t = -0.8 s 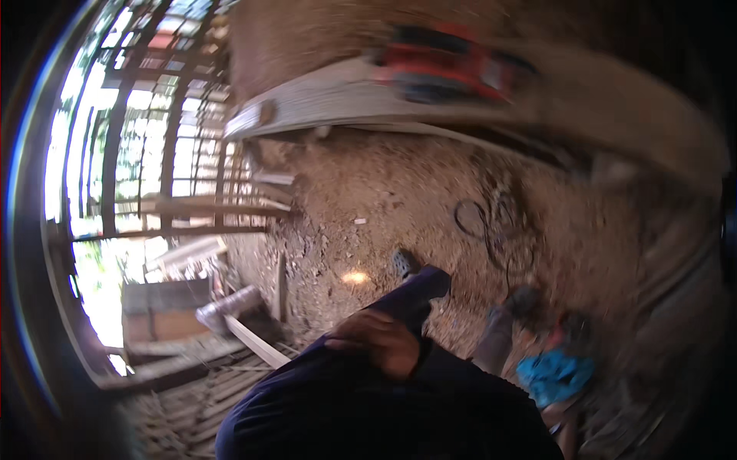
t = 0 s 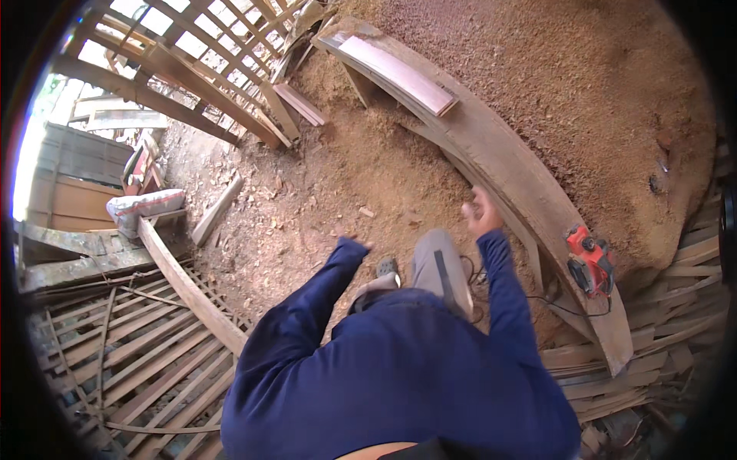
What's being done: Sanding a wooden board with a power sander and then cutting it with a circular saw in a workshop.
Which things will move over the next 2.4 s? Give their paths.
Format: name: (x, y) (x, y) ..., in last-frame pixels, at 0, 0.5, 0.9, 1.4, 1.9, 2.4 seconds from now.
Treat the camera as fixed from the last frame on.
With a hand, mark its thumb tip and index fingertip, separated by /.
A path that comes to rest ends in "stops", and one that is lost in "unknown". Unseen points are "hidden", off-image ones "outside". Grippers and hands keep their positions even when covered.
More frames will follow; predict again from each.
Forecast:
pale pinkish wooden board: (398, 74) (396, 74) (395, 78) (393, 91) (413, 106) (405, 96)
small grey-brown wooden block: hidden hidden (446, 96) (488, 139) (509, 131) (614, 147)
left hand: (367, 237)/(342, 225) (411, 128)/(383, 121) (422, 82)/(375, 94) (420, 90)/(397, 91) (434, 105)/(422, 110) (427, 99)/(425, 103)
right hand: (466, 207)/(476, 191) (443, 124)/(454, 100) (443, 125)/(455, 97) (485, 149)/(503, 128) (509, 152)/(519, 131) (602, 151)/(618, 150)

